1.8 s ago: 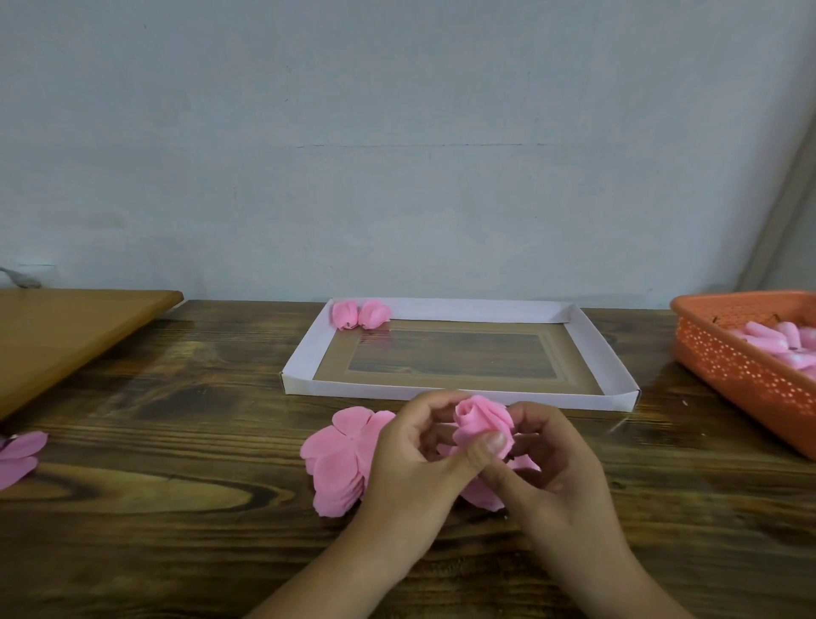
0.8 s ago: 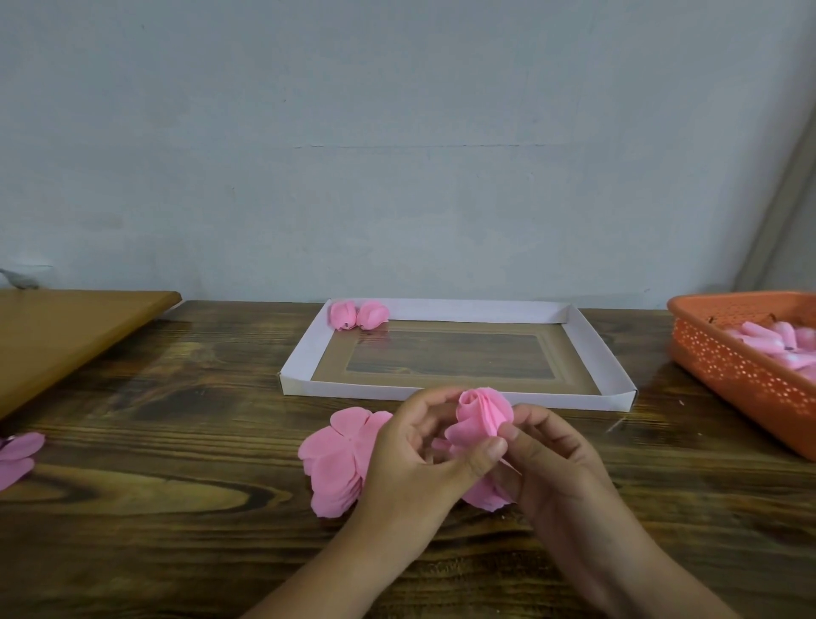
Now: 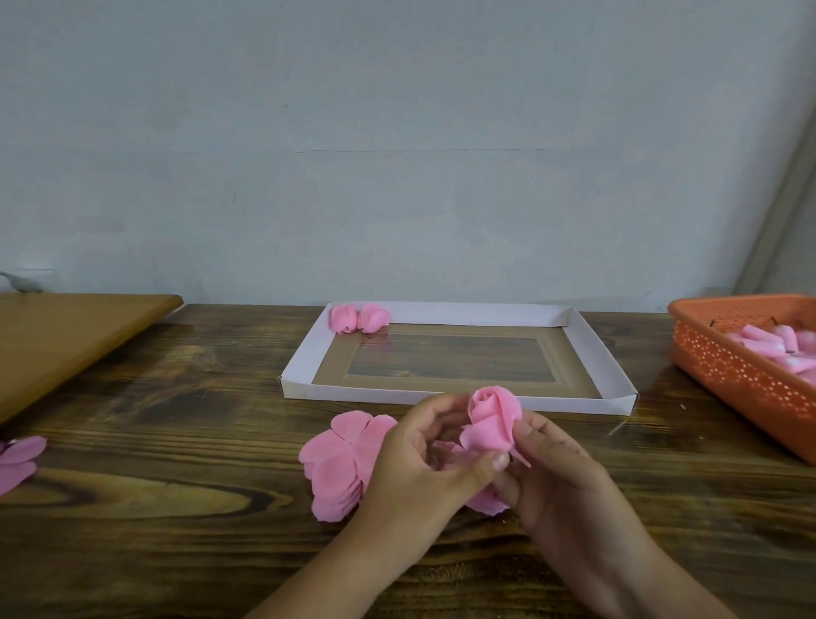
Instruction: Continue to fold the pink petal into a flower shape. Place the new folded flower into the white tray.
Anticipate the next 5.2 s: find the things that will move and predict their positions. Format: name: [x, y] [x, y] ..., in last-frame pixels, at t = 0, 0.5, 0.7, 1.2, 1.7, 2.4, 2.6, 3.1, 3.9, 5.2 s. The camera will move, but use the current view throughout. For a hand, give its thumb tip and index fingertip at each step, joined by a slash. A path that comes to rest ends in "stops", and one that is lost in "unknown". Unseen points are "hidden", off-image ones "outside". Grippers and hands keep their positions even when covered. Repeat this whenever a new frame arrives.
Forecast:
folded pink rose: [492, 420] [473, 412] [424, 344] [406, 324] stops
pink five-lobed petal sheet: hidden hidden [485, 452] [485, 452] [485, 452] [485, 452] [485, 452] [485, 452] [485, 452] [505, 429]
left hand: [507, 453]/[486, 394] [488, 439]/[475, 397] [435, 359]/[430, 341] [408, 334]/[409, 341] [416, 324]/[405, 330] [365, 315]/[373, 305] [352, 333]/[356, 322] [436, 421]/[449, 405] [483, 437]/[469, 428] [484, 415]/[472, 373]
right hand: [514, 438]/[475, 426] [501, 432]/[474, 445] [493, 457]/[495, 441] [502, 458]/[506, 445] [501, 472]/[495, 450] [519, 433]/[526, 421] [536, 428]/[528, 424] [561, 413]/[554, 395] [575, 414]/[567, 394] [520, 428]/[518, 402]

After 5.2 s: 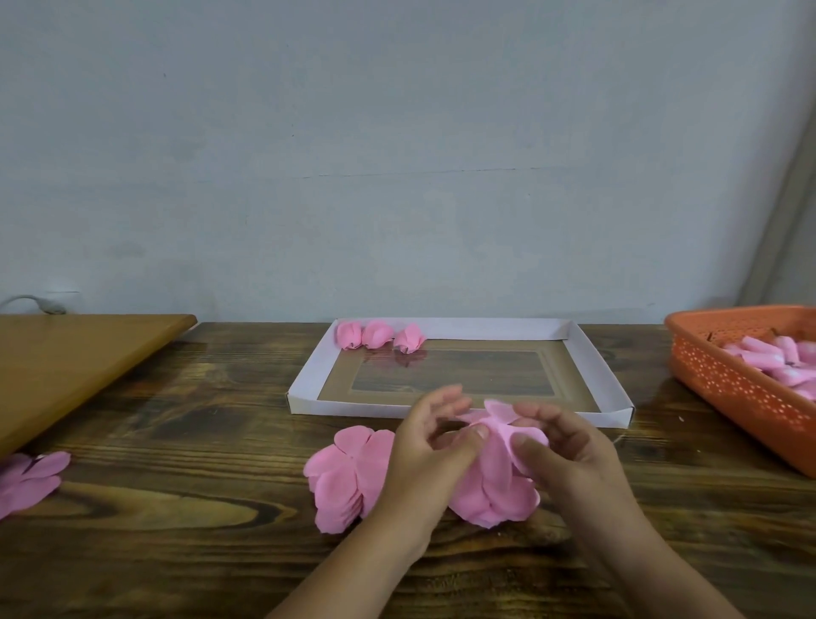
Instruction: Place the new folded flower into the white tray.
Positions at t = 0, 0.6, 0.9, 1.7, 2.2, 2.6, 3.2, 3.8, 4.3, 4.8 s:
pink five-lobed petal sheet: [497, 443] [499, 439] [494, 440] [488, 449] [483, 459] hidden hidden hidden hidden hidden
left hand: [478, 430]/[466, 389] [495, 428]/[508, 421] [495, 444]/[499, 444] [483, 433]/[491, 451] [473, 451]/[485, 442] unknown
right hand: [513, 442]/[510, 417] [512, 445]/[509, 411] [511, 450]/[504, 417] [503, 453]/[494, 424] [563, 418]/[554, 390] unknown

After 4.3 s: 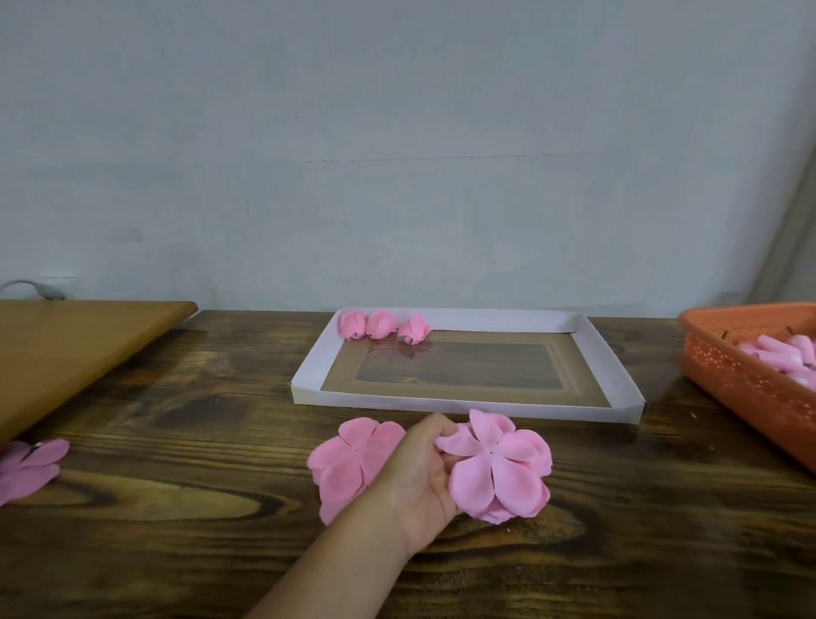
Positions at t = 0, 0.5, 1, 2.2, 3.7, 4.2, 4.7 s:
pink foam bud with stem: hidden hidden [519, 413] [503, 431] [505, 425] [501, 430] [507, 425]

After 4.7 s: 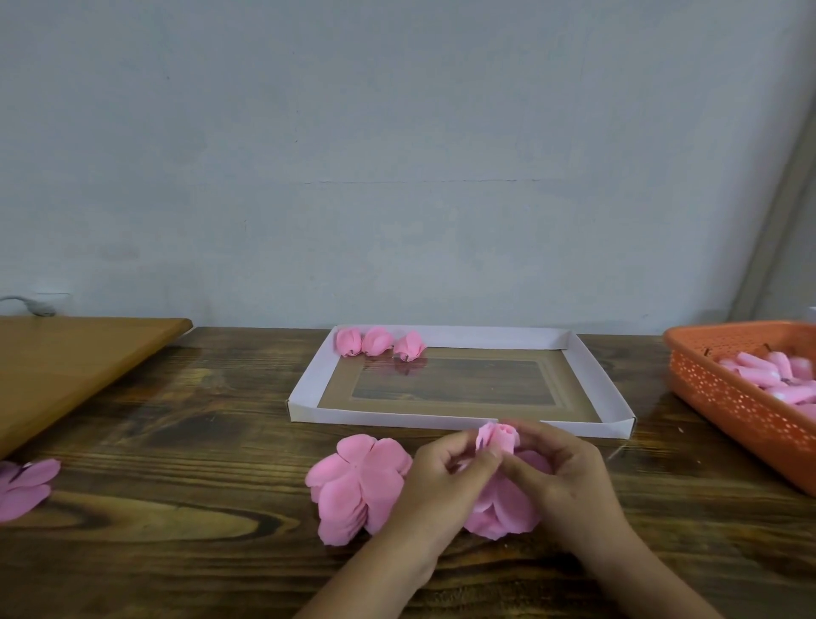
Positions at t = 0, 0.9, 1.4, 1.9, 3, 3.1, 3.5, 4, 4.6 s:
pink five-lobed petal sheet: [497, 462] [496, 463] [494, 463] [489, 468] [511, 452] [517, 446] [515, 446] [503, 445] [514, 441]
pink foam bud with stem: [504, 440] [512, 435] [503, 443] [498, 448] [517, 427] [524, 421] [530, 420] [510, 432] [517, 428]
left hand: [504, 432]/[520, 434] [472, 458]/[474, 431] [469, 435]/[490, 427] [462, 424]/[480, 405] [470, 438]/[488, 423] [490, 444]/[496, 425] [487, 465]/[486, 432] [481, 444]/[474, 427] [496, 460]/[482, 425]
right hand: [493, 453]/[491, 423] [504, 448]/[493, 430] [491, 453]/[484, 436] [489, 462]/[475, 443] [504, 450]/[497, 426] [514, 441]/[505, 421] [518, 435]/[509, 421] [496, 449]/[491, 429] [502, 450]/[494, 428]

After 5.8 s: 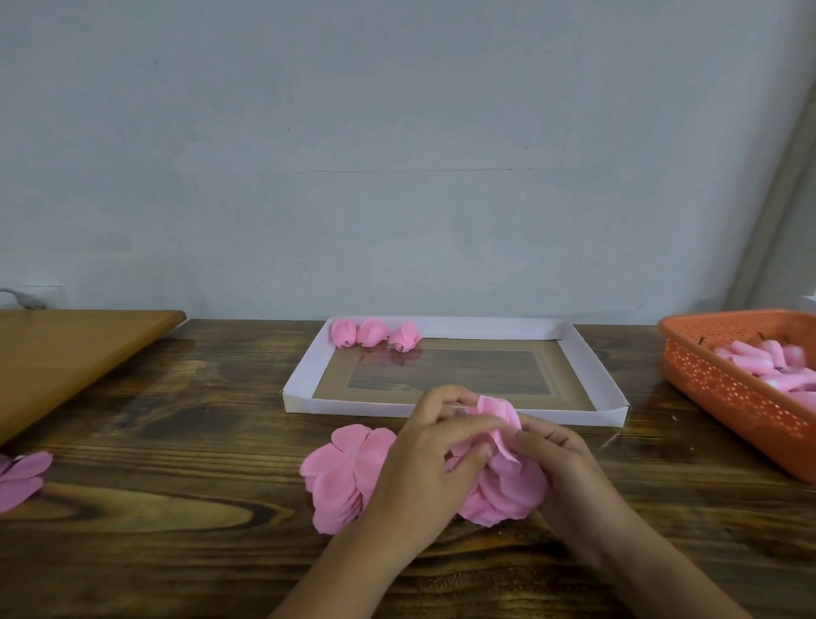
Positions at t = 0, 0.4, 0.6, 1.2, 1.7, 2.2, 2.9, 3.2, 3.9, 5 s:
pink five-lobed petal sheet: [500, 435] [495, 439] [491, 444] [496, 434] [494, 437] [493, 439] [489, 451] [489, 455] [485, 443] [488, 448]
left hand: [488, 442]/[509, 419] [473, 418]/[483, 417] [475, 421]/[482, 417] [460, 423]/[457, 377] [476, 430]/[477, 405] [485, 431]/[476, 426] [481, 436]/[481, 438] [483, 432]/[478, 428] [476, 428]/[480, 397] [480, 440]/[486, 417]
right hand: [501, 432]/[472, 431] [497, 432]/[467, 426] [491, 440]/[464, 435] [495, 432]/[470, 419] [502, 439]/[472, 435] [494, 439]/[467, 450] [484, 443]/[473, 483] [479, 448]/[462, 476] [487, 441]/[460, 442] [483, 437]/[459, 435]

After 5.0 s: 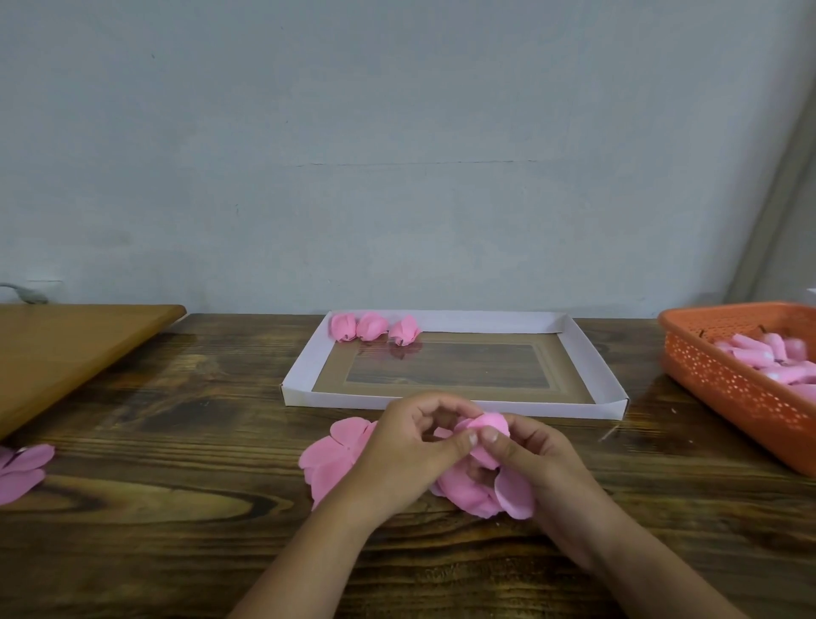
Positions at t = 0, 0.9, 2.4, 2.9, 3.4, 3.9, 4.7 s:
pink five-lobed petal sheet: [486, 440] [462, 401] [480, 411] [487, 415] [482, 423] [479, 428] [471, 440]
left hand: [477, 432]/[484, 409] [443, 401]/[434, 373] [467, 415]/[457, 388] [482, 421]/[469, 393] [470, 404]/[479, 391] [467, 427]/[483, 400] [473, 422]/[481, 405]
right hand: [480, 429]/[457, 427] [497, 427]/[490, 399] [504, 406]/[482, 397] [501, 427]/[495, 393] [495, 428]/[489, 387] [490, 431]/[494, 394] [481, 452]/[484, 398]

